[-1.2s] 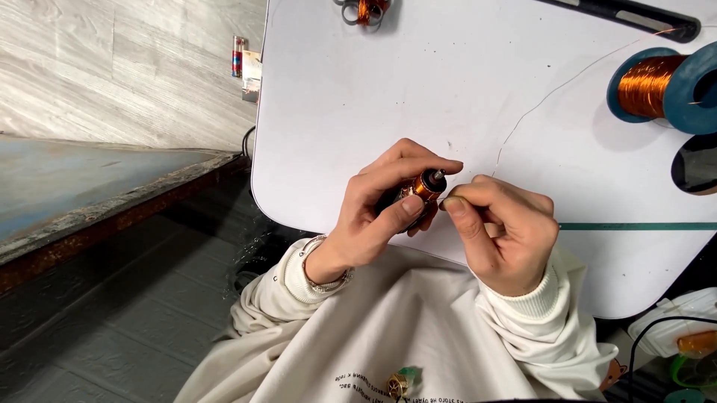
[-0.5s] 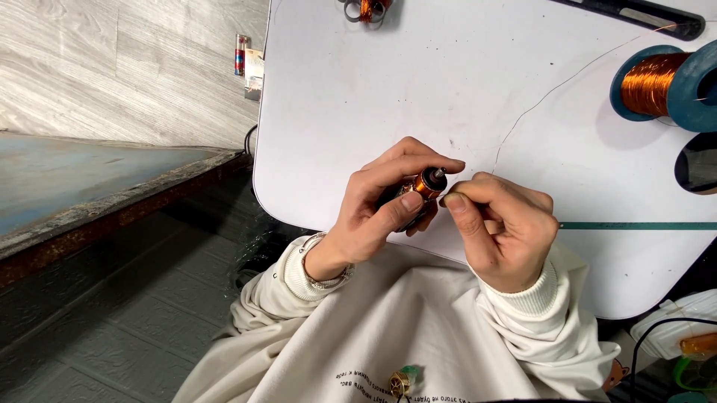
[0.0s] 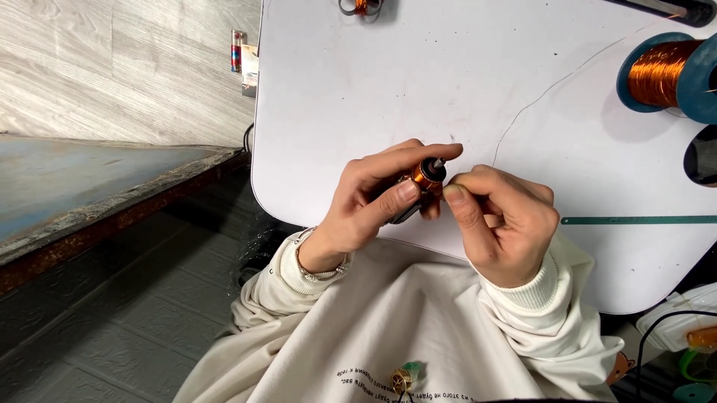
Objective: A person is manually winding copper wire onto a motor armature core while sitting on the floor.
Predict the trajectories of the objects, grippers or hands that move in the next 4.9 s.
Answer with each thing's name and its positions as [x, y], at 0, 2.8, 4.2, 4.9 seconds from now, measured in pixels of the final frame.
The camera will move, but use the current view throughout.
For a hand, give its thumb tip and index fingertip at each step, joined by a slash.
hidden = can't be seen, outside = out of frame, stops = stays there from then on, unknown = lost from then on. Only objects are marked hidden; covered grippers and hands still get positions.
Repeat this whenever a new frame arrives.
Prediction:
motor armature with copper commutator: [416, 189] hidden [441, 197] [441, 219]
thin copper wire strand: [520, 112] hidden [570, 145] [551, 142]
left hand: [419, 190]/[453, 156] [412, 131]/[429, 145] [431, 162]/[476, 171] [439, 191]/[484, 200]

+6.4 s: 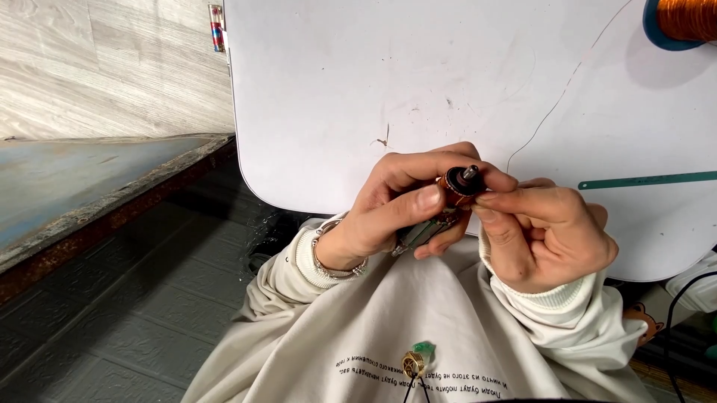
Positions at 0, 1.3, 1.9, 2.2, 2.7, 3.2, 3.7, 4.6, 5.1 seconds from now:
motor armature with copper commutator: [437, 213] [452, 194] [451, 207] [453, 197] [456, 204] [450, 216] [458, 198] [452, 191] [455, 200]
thin copper wire strand: [552, 110] [562, 117] [550, 114] [549, 116] [551, 121] [533, 119] [539, 121] stops
left hand: [443, 193]/[499, 184] [456, 192]/[481, 152] [453, 188]/[485, 163] [462, 204]/[483, 164] [454, 189]/[482, 162] [449, 199]/[483, 179] [459, 195]/[485, 164] [463, 193]/[493, 157] [459, 188]/[492, 161]
right hand: [489, 194]/[505, 195] [483, 200]/[504, 187] [482, 209]/[498, 200] [481, 209]/[506, 202] [477, 213]/[503, 203] [481, 218]/[497, 210] [483, 206]/[502, 204] [479, 201]/[503, 197] [483, 207]/[507, 204]

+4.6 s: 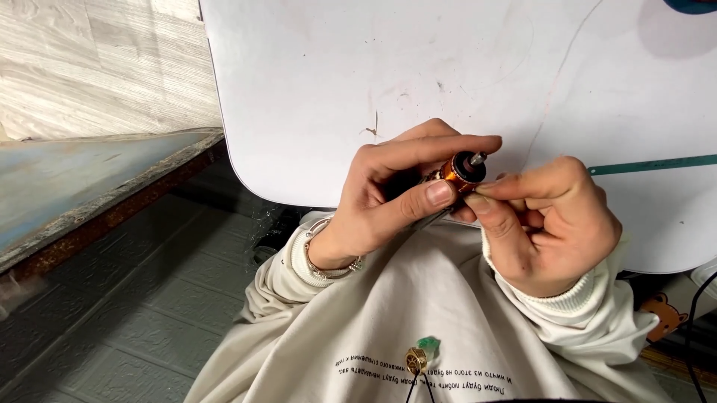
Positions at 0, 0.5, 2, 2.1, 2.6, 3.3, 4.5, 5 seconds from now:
motor armature with copper commutator: [443, 186] [446, 196] [444, 196] [446, 196] [447, 207] [443, 205] [443, 194] [446, 190]
thin copper wire strand: [548, 101] [544, 100] [533, 94] [535, 92] stops
left hand: [453, 188]/[487, 146] [449, 184]/[486, 151] [453, 200]/[497, 172] [456, 199]/[500, 166] [446, 178]/[498, 156] stops
right hand: [476, 195]/[503, 189] [481, 200]/[509, 196] [488, 202]/[509, 203] [486, 206]/[508, 205] [483, 207]/[509, 204] [488, 204]/[515, 204] [486, 205]/[509, 202] [485, 200]/[510, 199]

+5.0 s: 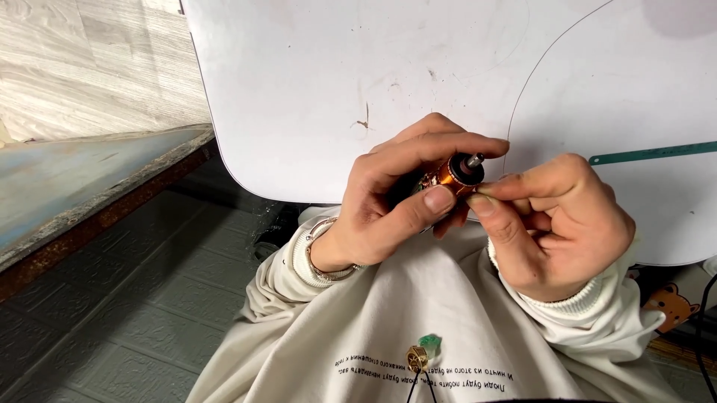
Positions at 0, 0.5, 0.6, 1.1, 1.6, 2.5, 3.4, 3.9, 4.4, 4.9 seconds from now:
motor armature with copper commutator: [439, 188] [433, 181] [434, 181] [434, 184] [435, 187] [436, 178] [415, 168] [409, 163] [398, 159] [392, 155]
thin copper wire strand: [529, 78] [568, 83] [567, 82] [561, 79] [571, 80] [577, 80] [572, 84] [572, 96] [572, 89] [572, 72]
left hand: [448, 193]/[491, 151] [430, 182]/[459, 143] [431, 184]/[457, 145] [433, 184]/[459, 145] [434, 185]/[460, 147] [426, 171]/[453, 124] [398, 159]/[421, 106] [387, 154]/[408, 102] [375, 146]/[388, 87] [359, 137]/[370, 82]
right hand: [482, 196]/[507, 195] [477, 197]/[483, 194] [472, 199]/[476, 195] [459, 202]/[459, 195] [453, 208]/[454, 199] [458, 198]/[457, 184] [444, 206]/[439, 193] [430, 209]/[433, 195] [426, 203]/[427, 191] [425, 197]/[432, 205]

